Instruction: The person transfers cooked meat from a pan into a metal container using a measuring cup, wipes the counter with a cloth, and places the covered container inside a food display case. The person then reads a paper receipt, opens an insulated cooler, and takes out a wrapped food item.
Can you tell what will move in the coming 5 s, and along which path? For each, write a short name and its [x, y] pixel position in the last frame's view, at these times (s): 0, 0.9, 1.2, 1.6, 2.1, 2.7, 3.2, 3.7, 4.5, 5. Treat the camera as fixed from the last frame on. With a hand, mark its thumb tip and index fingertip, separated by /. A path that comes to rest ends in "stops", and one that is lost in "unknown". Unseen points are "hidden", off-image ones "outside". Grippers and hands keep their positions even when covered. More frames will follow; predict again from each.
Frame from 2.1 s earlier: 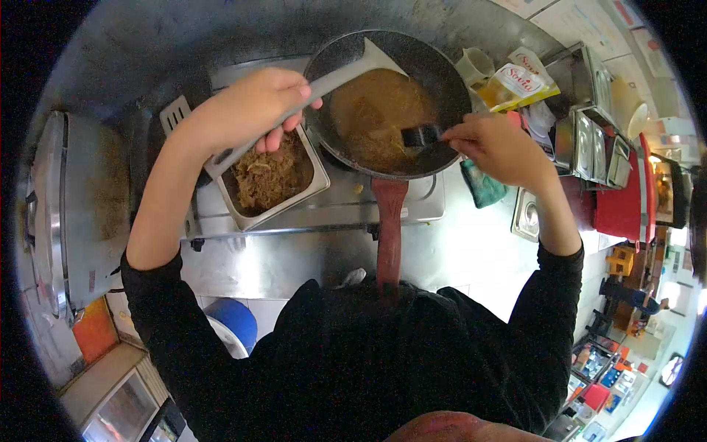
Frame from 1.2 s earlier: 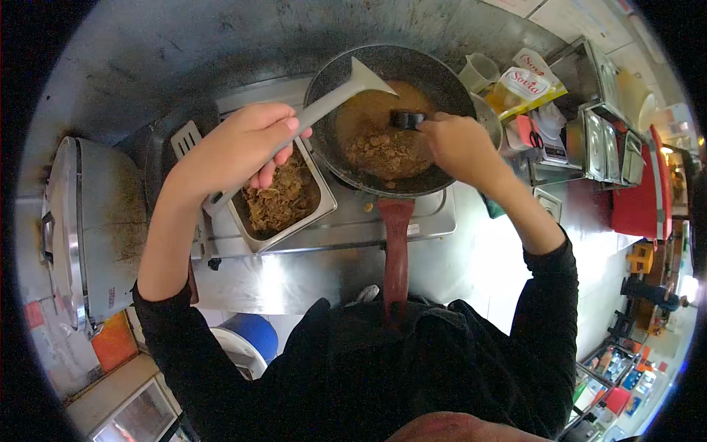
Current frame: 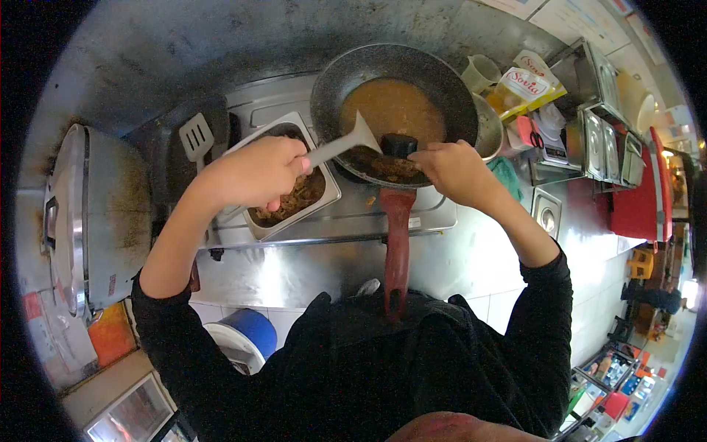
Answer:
grey slotted spatula: [309, 161] [294, 173] [262, 125] [243, 111] [258, 116] [293, 123] [305, 134] [284, 135] [253, 126] [220, 124]
black measuring cup: [402, 147] [392, 147] [395, 125] [320, 140] [314, 150] [389, 156] [419, 172] [400, 155] [355, 135] [279, 168]
shredded cooked meat: [393, 167] [387, 162] [384, 131] [313, 139] [281, 181] stops
left hand: [302, 163]/[296, 176] [288, 176]/[278, 193] [261, 129]/[264, 148] [263, 91]/[268, 111] [270, 104]/[272, 123] [290, 123]/[288, 143] [300, 136]/[284, 159] [284, 134]/[282, 153] [256, 121]/[261, 140] [227, 107]/[241, 127]
right hand: [426, 165]/[422, 161] [418, 130]/[408, 135] [436, 111]/[423, 113] [364, 135]/[352, 133] [367, 156]/[354, 146] [421, 160]/[408, 156] [452, 171]/[444, 171] [428, 134]/[421, 143] [383, 128]/[375, 131] [336, 181]/[315, 168]

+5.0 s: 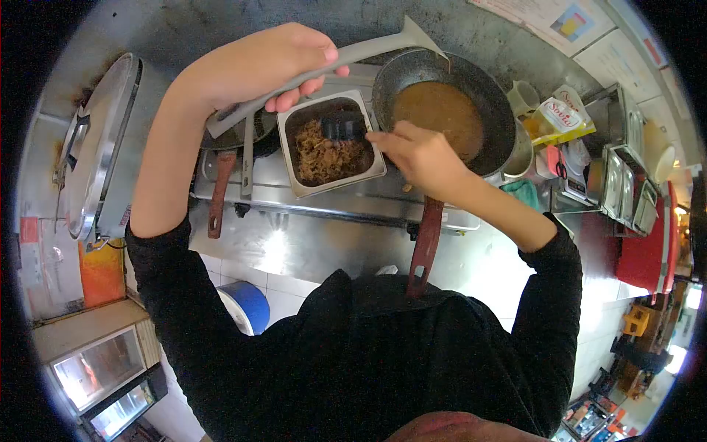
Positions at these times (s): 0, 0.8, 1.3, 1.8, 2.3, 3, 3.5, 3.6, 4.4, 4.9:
grey slotted spatula: [326, 64] [366, 62] [375, 82] [371, 87] [356, 81] [332, 65] [305, 78] [308, 80] [304, 122] [326, 133]
black measuring cup: [346, 128] [467, 95] [476, 103] [441, 153] [423, 132] [340, 130] [333, 146] [333, 146] [353, 139] [357, 156]
left hand: [343, 51]/[339, 75] [360, 59]/[356, 80] [377, 79]/[372, 98] [372, 83]/[367, 104] [362, 76]/[360, 97] [351, 52]/[353, 69] [318, 65]/[328, 82] [324, 66]/[332, 84] [318, 113]/[327, 130] [333, 132]/[343, 145]
right hand: [394, 152]/[378, 136] [485, 115]/[481, 108] [494, 118]/[489, 110] [463, 166]/[460, 163] [461, 123]/[448, 124] [380, 150]/[361, 137] [362, 151]/[352, 146] [361, 155]/[350, 151] [385, 149]/[376, 133] [386, 173]/[386, 151]

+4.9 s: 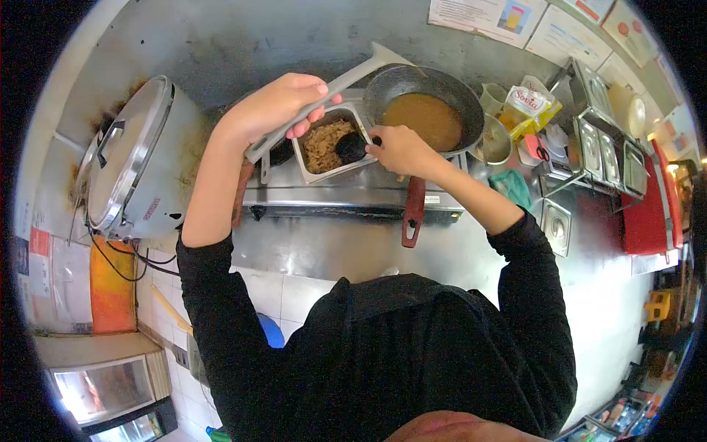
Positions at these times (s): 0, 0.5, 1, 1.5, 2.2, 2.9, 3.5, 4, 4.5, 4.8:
grey slotted spatula: [326, 92] [285, 108] [253, 118] [223, 141] [221, 147] [225, 144] [224, 146] [242, 161] [284, 133] [364, 110]
large frying pan with red handle: [424, 113] [423, 110] [419, 78] [369, 67] [350, 61] [344, 60] [331, 62] [314, 80] [371, 52] [430, 69]
left hand: [330, 86]/[337, 103] [271, 110]/[284, 124] [237, 123]/[252, 136] [207, 144]/[225, 153] [205, 146]/[221, 157] [208, 144]/[225, 153] [205, 149]/[222, 159] [221, 171]/[234, 183] [267, 144]/[277, 150] [361, 120]/[368, 104]
right hand: [375, 149]/[374, 135] [415, 174]/[415, 184] [460, 162]/[462, 162] [437, 147]/[435, 143] [422, 142]/[427, 134] [424, 141]/[428, 133] [424, 140]/[420, 126] [431, 141]/[430, 120] [439, 140]/[441, 137] [454, 153]/[457, 154]

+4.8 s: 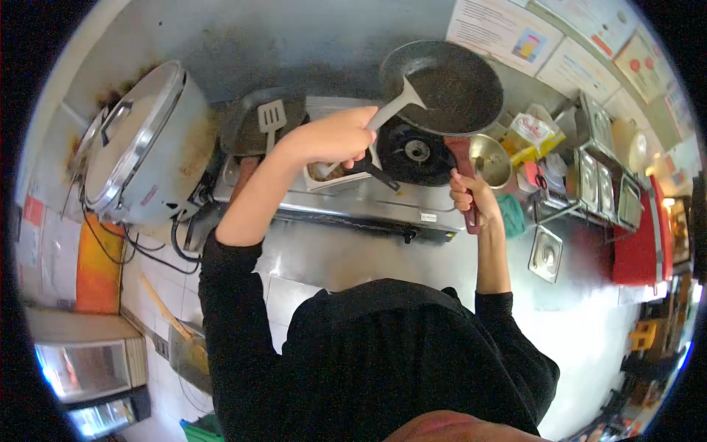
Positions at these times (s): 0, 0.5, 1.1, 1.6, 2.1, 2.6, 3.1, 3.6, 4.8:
grey slotted spatula: [373, 124] [413, 131] [423, 137] stops
large frying pan with red handle: [442, 90] [434, 130] [428, 131] stops
square metal lid: [546, 254] [546, 254] [546, 254] [546, 254] [546, 254] [546, 254] [546, 254] [550, 298] [531, 375]
green cloth: [509, 214] [509, 214] [508, 208] [411, 221] [416, 199] [506, 204] [519, 238] [498, 238] [563, 266]
left hand: [372, 135]/[380, 118] [422, 154]/[419, 141] [412, 158]/[412, 130] [318, 285]/[311, 277] [355, 275]/[350, 265] [380, 271]/[377, 262] [515, 272]/[519, 256] [502, 255]/[501, 232] [553, 267]/[561, 260]
right hand: [457, 175]/[459, 177] [446, 207]/[452, 218] [502, 213]/[511, 207] [415, 245]/[412, 227] [415, 210]/[414, 200] [501, 210]/[502, 198] [554, 280]/[563, 283] [548, 316]/[550, 320] [526, 391]/[530, 395]

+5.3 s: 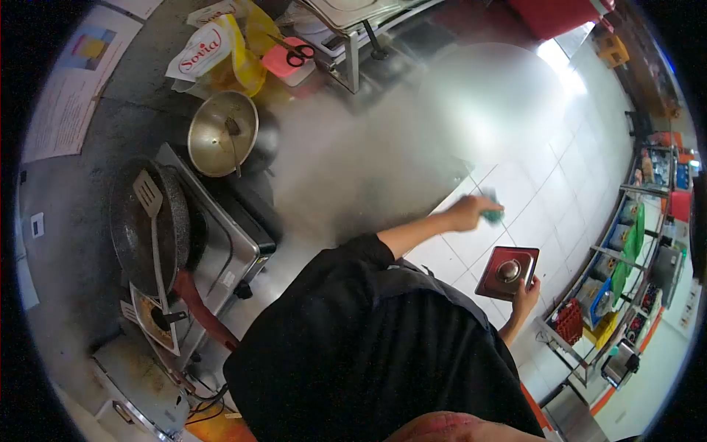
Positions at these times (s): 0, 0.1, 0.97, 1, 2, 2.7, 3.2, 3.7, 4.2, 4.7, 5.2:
black measuring cup: [165, 318] [165, 318] [165, 318] [165, 318] [165, 318] [165, 318] [165, 318] [158, 325] [160, 342] [159, 362] [136, 375]
square metal lid: [508, 273] [512, 273] [513, 271] [512, 275] [519, 258] [324, 294] [103, 386] [106, 361] [120, 357] [128, 347] [146, 333]
green cloth: [490, 209] [489, 246] [473, 276] [472, 278] [306, 93] [298, 108] stops
left hand: [478, 215]/[499, 211] [479, 233]/[502, 228] [464, 262]/[480, 252] [466, 274]/[483, 265] [311, 103]/[303, 86] [300, 317]/[299, 310] [176, 330]/[184, 316] [167, 343]/[168, 341] [172, 357]/[172, 362] [172, 374]/[174, 373] [146, 387]/[148, 382]
right hand: [521, 279]/[531, 275] [525, 280]/[534, 276] [529, 280]/[538, 273] [530, 283]/[538, 277] [540, 265]/[547, 255] [365, 276]/[342, 263] [112, 414]/[107, 418] [109, 384]/[104, 388] [119, 366]/[115, 372] [134, 356]/[129, 357] [163, 360]/[156, 359]

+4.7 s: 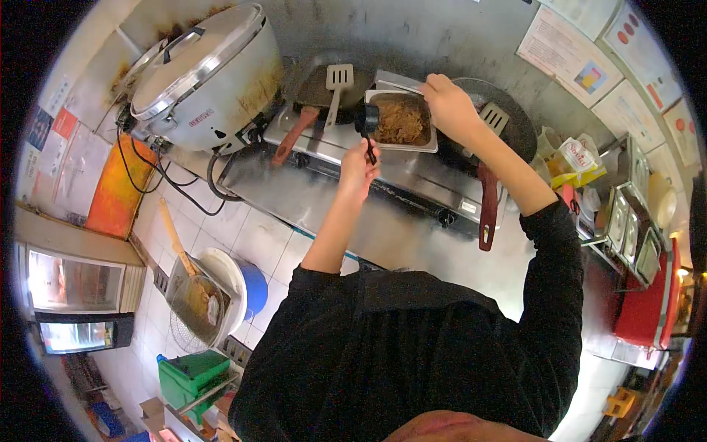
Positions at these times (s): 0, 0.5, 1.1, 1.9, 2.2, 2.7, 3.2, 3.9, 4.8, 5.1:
black measuring cup: [368, 123] [344, 80] [365, 89] [403, 113] [403, 116] [406, 125] [396, 161] [512, 382] [601, 412] [615, 407]
square metal container: [400, 120] [400, 120] [400, 120] [400, 120] [400, 120] [402, 136] [392, 170] [499, 370] [594, 409] [609, 405]
square metal lid: [404, 85] [411, 113] [399, 115] [398, 117] [398, 117] [401, 128] [394, 160] [512, 377] [600, 410] [615, 406]
left hand: [365, 140]/[372, 146] [336, 92]/[346, 99] [366, 99]/[363, 108] [396, 134]/[393, 133] [372, 132]/[364, 133] [363, 143]/[362, 147] [351, 192]/[353, 182] [468, 376]/[475, 366] [594, 402]/[594, 398] [608, 401]/[608, 397]
right hand: [430, 101]/[425, 91] [375, 129]/[377, 120] [375, 140]/[384, 128] [434, 154]/[444, 150] [437, 147]/[434, 149] [433, 167]/[431, 162] [417, 204]/[426, 184] [498, 407]/[506, 397] [584, 424]/[585, 423] [602, 418]/[604, 417]

